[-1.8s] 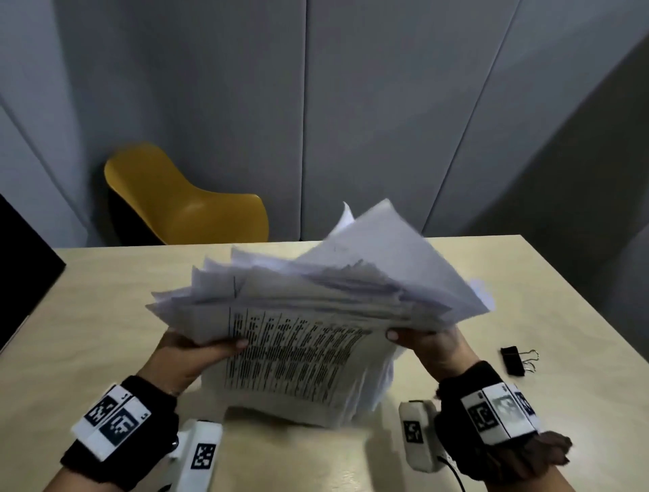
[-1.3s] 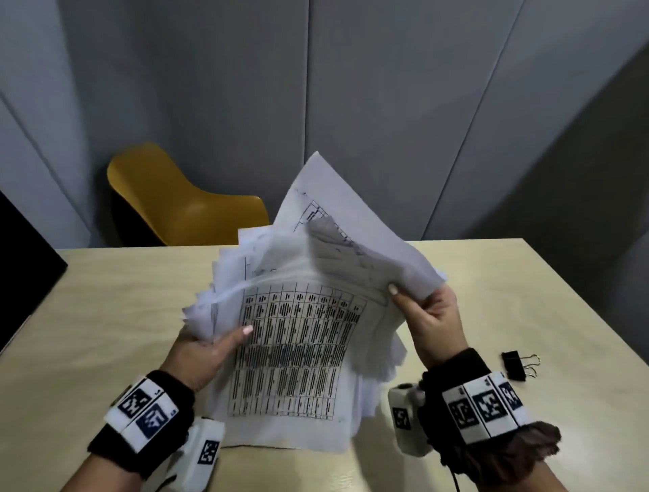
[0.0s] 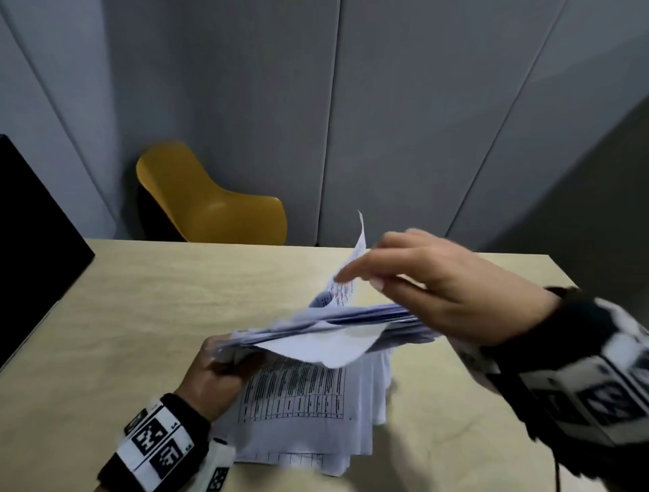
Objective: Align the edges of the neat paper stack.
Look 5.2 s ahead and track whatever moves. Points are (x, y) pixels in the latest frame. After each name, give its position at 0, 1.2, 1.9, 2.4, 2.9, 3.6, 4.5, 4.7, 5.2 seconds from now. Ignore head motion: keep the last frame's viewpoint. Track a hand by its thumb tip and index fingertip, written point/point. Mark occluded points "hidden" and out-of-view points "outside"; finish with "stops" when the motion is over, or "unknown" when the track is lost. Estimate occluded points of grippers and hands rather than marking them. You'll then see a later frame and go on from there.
stack of printed white papers: (309, 370) (309, 362) (306, 353) (308, 351) (306, 364) (323, 329) (333, 332) (323, 313) (320, 339)
left hand: (285, 367)/(280, 346) (277, 348)/(286, 341) (277, 344)/(272, 330) (267, 342)/(274, 333) (269, 339)/(276, 337) (261, 306)/(255, 319) (287, 339)/(243, 269) (270, 335)/(241, 267) (267, 343)/(262, 298)
right hand: (371, 273)/(333, 281) (352, 257)/(374, 262) (397, 243)/(402, 248) (408, 208)/(353, 220) (363, 256)/(318, 280) (386, 359)/(386, 324) (393, 350)/(412, 295) (383, 342)/(414, 276) (378, 348)/(381, 311)

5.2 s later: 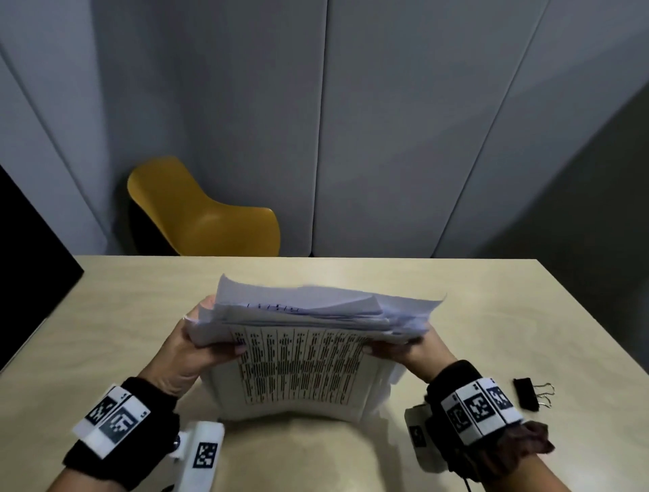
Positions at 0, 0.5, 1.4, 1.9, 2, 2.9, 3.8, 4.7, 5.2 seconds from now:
stack of printed white papers: (304, 351) (316, 360) (312, 339) (314, 326) (314, 323) (309, 345) (304, 349) (309, 322) (310, 331)
left hand: (249, 356)/(246, 311) (272, 359)/(252, 296) (244, 305)/(247, 298) (279, 340)/(225, 264) (265, 344)/(205, 261) (262, 338)/(216, 271) (251, 317)/(237, 285) (272, 294)/(268, 290) (268, 327)/(246, 291)
right hand: (363, 358)/(365, 320) (372, 345)/(387, 299) (361, 343)/(362, 330) (351, 342)/(366, 312) (354, 342)/(369, 311) (354, 313)/(438, 249) (354, 318)/(368, 274) (358, 300)/(357, 295) (345, 327)/(377, 277)

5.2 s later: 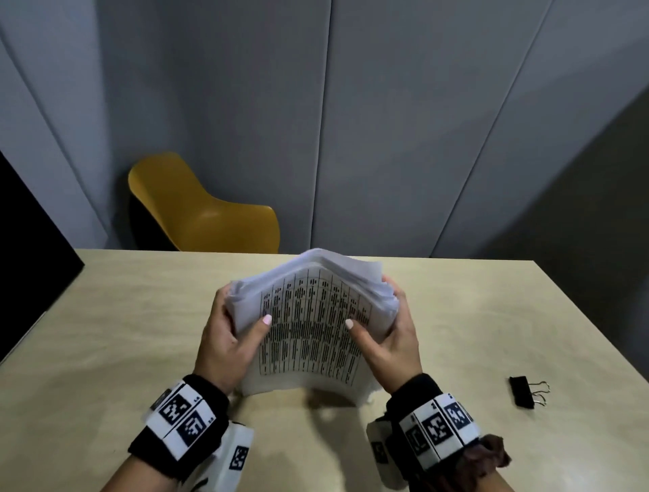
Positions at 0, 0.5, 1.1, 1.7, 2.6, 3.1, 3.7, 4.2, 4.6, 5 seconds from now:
left hand: (271, 320)/(250, 285) (262, 311)/(214, 265) (255, 301)/(245, 265) (267, 322)/(234, 264) (267, 312)/(247, 287) (253, 297)/(247, 265) (244, 296)/(216, 257) (263, 308)/(252, 295) (279, 317)/(247, 285) (236, 289)/(235, 274)
right hand: (347, 321)/(379, 273) (368, 296)/(391, 264) (351, 298)/(365, 262) (358, 327)/(405, 252) (356, 317)/(365, 292) (348, 307)/(367, 258) (361, 306)/(394, 262) (345, 316)/(363, 287) (340, 329)/(371, 291) (382, 284)/(374, 277)

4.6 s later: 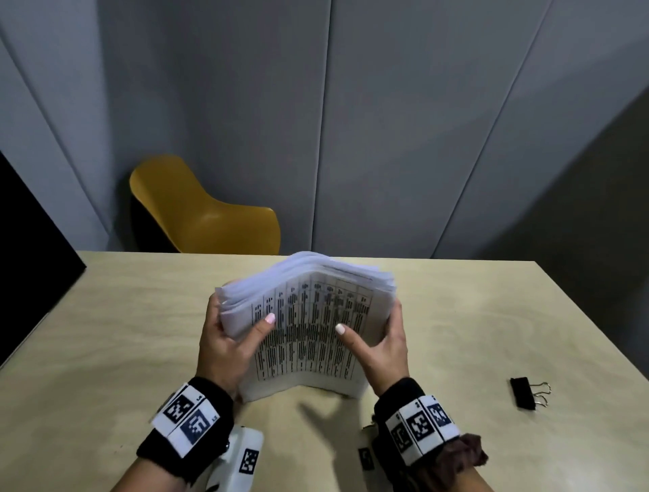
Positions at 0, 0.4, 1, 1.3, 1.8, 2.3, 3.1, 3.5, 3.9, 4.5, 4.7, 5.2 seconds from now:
stack of printed white papers: (307, 325) (310, 326) (310, 323) (310, 323) (310, 324) (312, 323) (310, 325) (311, 330) (307, 334) (314, 332) (317, 332) (321, 337)
left hand: (278, 318)/(246, 286) (235, 290)/(234, 276) (237, 266)/(238, 299) (240, 268)/(246, 297) (233, 267)/(243, 283) (245, 268)/(245, 281) (235, 266)/(243, 281) (268, 342)/(253, 268) (251, 280)/(234, 292) (274, 312)/(277, 287) (282, 334)/(283, 314) (278, 347)/(265, 360)
right hand: (339, 330)/(370, 292) (381, 284)/(374, 278) (380, 254)/(381, 283) (374, 248)/(382, 278) (383, 254)/(382, 274) (383, 251)/(382, 284) (388, 275)/(378, 261) (398, 266)/(380, 250) (372, 281)/(378, 243) (357, 305)/(356, 305) (353, 327)/(360, 310) (355, 348)/(363, 328)

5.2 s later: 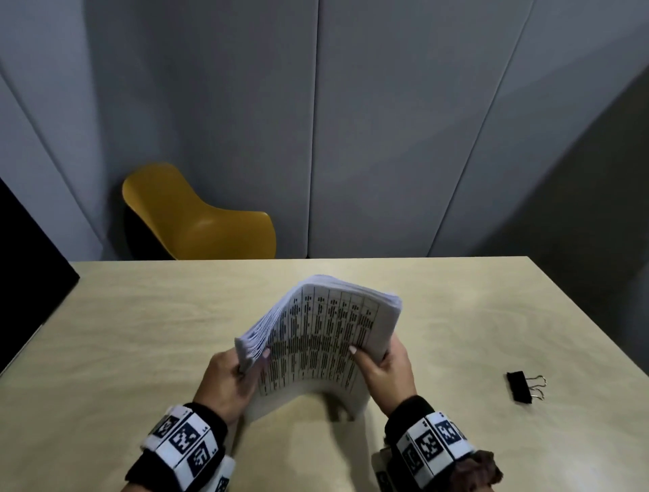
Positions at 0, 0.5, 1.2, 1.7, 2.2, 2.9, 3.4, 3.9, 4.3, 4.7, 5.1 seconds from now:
stack of printed white papers: (316, 339) (292, 311) (301, 337) (303, 347) (302, 342) (304, 343) (304, 341) (304, 336) (305, 339) (299, 345) (298, 343)
left hand: (272, 350)/(261, 364) (266, 348)/(257, 329) (240, 349)/(236, 329) (233, 327)/(227, 318) (231, 316)/(228, 323) (221, 307)/(233, 329) (211, 308)/(233, 332) (236, 325)/(240, 321) (248, 349)/(243, 331) (233, 342)/(226, 318) (222, 342)/(227, 307)
right hand: (350, 349)/(357, 329) (363, 352)/(354, 332) (364, 347)/(370, 329) (376, 332)/(385, 313) (378, 313)/(388, 310) (385, 304)/(387, 319) (394, 312)/(389, 315) (378, 334)/(388, 296) (372, 344)/(373, 327) (368, 346)/(378, 315) (374, 344)/(364, 305)

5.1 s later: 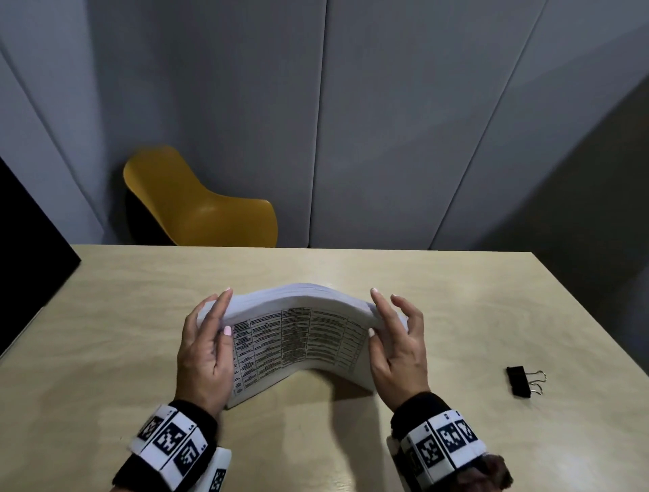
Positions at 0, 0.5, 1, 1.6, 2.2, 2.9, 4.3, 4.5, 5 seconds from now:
left hand: (225, 329)/(231, 293) (215, 320)/(228, 303) (209, 321)/(214, 299) (249, 327)/(250, 324) (250, 353)/(247, 342) (264, 365)/(261, 352) (259, 318)/(250, 285) (243, 298)/(233, 259) (253, 306)/(263, 270)
right hand: (378, 335)/(369, 295) (386, 324)/(371, 301) (396, 320)/(386, 299) (365, 330)/(366, 319) (363, 356)/(365, 345) (352, 343)/(357, 325) (358, 325)/(362, 308) (371, 301)/(392, 264) (367, 311)/(370, 269)

